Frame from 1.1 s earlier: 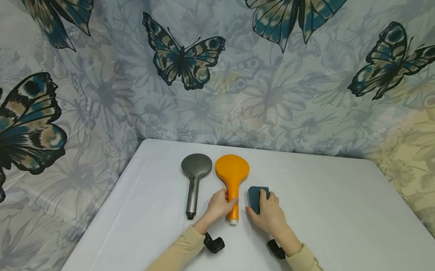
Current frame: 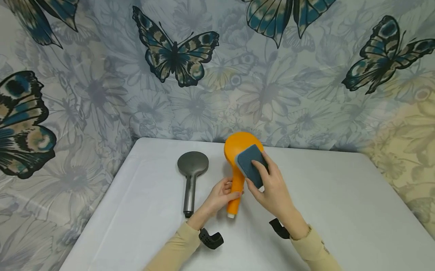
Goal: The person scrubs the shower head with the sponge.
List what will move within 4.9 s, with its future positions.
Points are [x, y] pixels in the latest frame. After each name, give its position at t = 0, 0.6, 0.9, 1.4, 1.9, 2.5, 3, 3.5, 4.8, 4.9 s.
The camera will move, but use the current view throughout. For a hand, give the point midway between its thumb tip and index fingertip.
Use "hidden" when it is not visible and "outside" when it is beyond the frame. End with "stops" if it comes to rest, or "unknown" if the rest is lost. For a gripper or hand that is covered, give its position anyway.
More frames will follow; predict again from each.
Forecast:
orange shower head: [238, 167] [247, 165] [247, 166] [249, 164] [247, 151] [240, 155] [238, 152] [236, 140] [236, 151] [239, 135]
blue sponge: [252, 166] [257, 126] [253, 126] [260, 123] [224, 156] [253, 131] [260, 125] hidden [260, 125] [227, 149]
left hand: [246, 187] [252, 188] [253, 188] [252, 188] [247, 185] [246, 184] [243, 181] stops
right hand: [256, 171] [259, 132] [255, 133] [262, 129] [231, 164] [256, 139] [261, 133] unknown

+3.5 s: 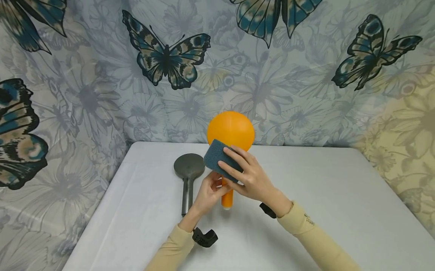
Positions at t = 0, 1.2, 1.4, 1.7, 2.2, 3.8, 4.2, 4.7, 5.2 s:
orange shower head: [230, 140] [231, 151] [233, 135] [239, 156] [246, 143] [234, 141] [233, 151] [229, 158] [228, 158]
blue sponge: hidden [254, 125] [222, 150] [248, 120] [219, 146] [224, 155] [255, 127] [240, 143] [241, 142]

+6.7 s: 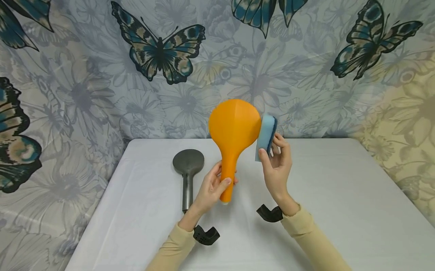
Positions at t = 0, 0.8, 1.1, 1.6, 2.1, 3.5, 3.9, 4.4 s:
orange shower head: [232, 142] [244, 147] [237, 143] [244, 148] [240, 149] [235, 152] [227, 161] [229, 153]
blue sponge: [266, 136] [278, 112] [278, 122] [278, 115] [272, 119] [258, 134] [241, 148] [244, 138]
left hand: [239, 171] [237, 176] [234, 174] [231, 175] [226, 170] [223, 167] stops
right hand: [272, 144] [289, 115] [289, 122] [290, 114] [282, 120] [259, 143] [244, 157] [246, 149]

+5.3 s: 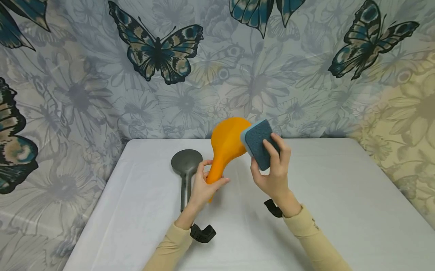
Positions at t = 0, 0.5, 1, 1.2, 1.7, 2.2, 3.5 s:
orange shower head: [226, 149] [231, 162] [236, 158] [233, 160] [234, 157] [229, 155] [235, 161]
blue sponge: [260, 144] [243, 144] [261, 124] [241, 135] [258, 127] [249, 137] [246, 141]
left hand: [227, 171] [240, 177] [240, 178] [239, 178] [237, 176] [234, 174] [238, 179]
right hand: [263, 151] [248, 154] [259, 131] [246, 141] [257, 132] [253, 143] [251, 148]

